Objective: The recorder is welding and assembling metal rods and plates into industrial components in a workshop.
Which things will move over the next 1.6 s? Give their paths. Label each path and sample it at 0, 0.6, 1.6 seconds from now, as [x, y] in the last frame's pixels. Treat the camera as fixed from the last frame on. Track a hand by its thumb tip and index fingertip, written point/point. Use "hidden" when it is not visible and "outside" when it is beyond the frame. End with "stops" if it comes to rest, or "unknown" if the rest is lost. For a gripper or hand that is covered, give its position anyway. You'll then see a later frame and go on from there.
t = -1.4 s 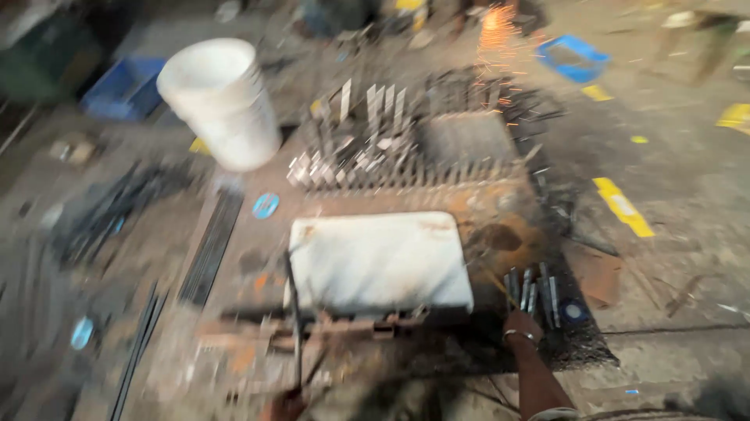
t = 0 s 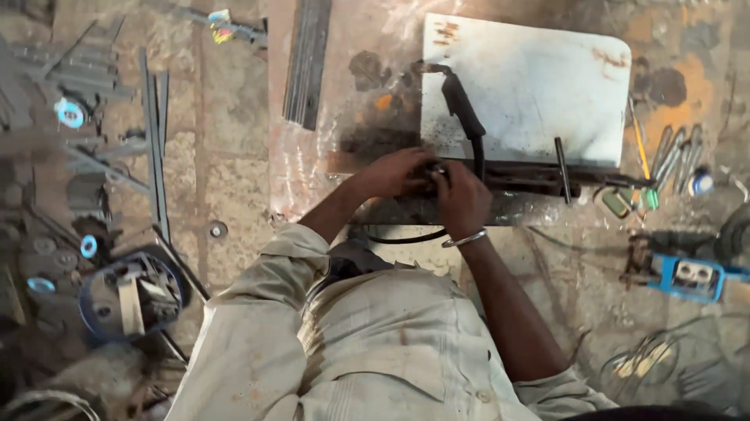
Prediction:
short steel pin: [437, 171] [411, 159] [392, 189]
left hand: [430, 184]/[439, 154] [413, 175]/[413, 150] [387, 196]/[395, 172]
right hand: [437, 173]/[445, 168] [388, 205]/[399, 186] [417, 249]/[418, 243]

